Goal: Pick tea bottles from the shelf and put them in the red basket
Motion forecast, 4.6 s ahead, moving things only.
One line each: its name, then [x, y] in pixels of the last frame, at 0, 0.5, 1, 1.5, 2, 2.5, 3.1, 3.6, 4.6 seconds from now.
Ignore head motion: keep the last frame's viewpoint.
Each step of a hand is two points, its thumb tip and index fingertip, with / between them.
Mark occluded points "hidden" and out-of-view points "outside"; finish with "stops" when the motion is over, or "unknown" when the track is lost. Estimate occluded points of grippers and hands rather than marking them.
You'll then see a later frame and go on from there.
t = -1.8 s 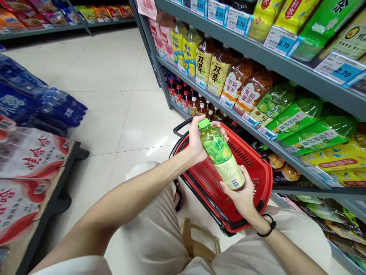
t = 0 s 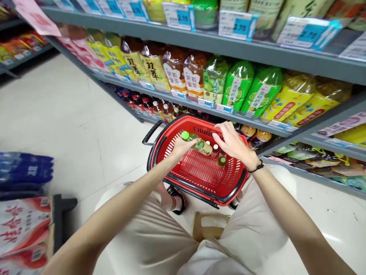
green plum tea bottle with green cap: [200, 145] [208, 151] [216, 157] [223, 162] [223, 162] hidden hidden hidden hidden
green plum tea bottle with green cap: [299, 9] [299, 9] [299, 9] [299, 9] outside [222, 108] [194, 141] [192, 146] [194, 146]
right hand: [214, 134]/[214, 129] [224, 146]/[226, 144] [224, 152]/[226, 149] [219, 157]/[221, 153] [220, 160]/[223, 156] [220, 131]/[207, 140] [198, 143]/[184, 158] [196, 145]/[185, 161] [199, 146]/[187, 158]

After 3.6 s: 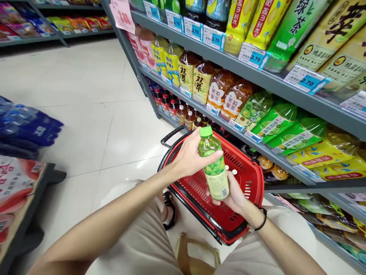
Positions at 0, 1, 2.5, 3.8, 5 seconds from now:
green plum tea bottle with green cap: [213, 164] [216, 165] [208, 160] [207, 159] [205, 160]
left hand: [224, 152]/[214, 143] [226, 151]/[218, 141] [210, 136]/[209, 133] [204, 137]/[209, 134] [200, 137]/[206, 130]
right hand: [223, 167]/[208, 181] [226, 169]/[211, 178] [221, 183]/[210, 181] [224, 189]/[214, 176] [225, 180]/[216, 174]

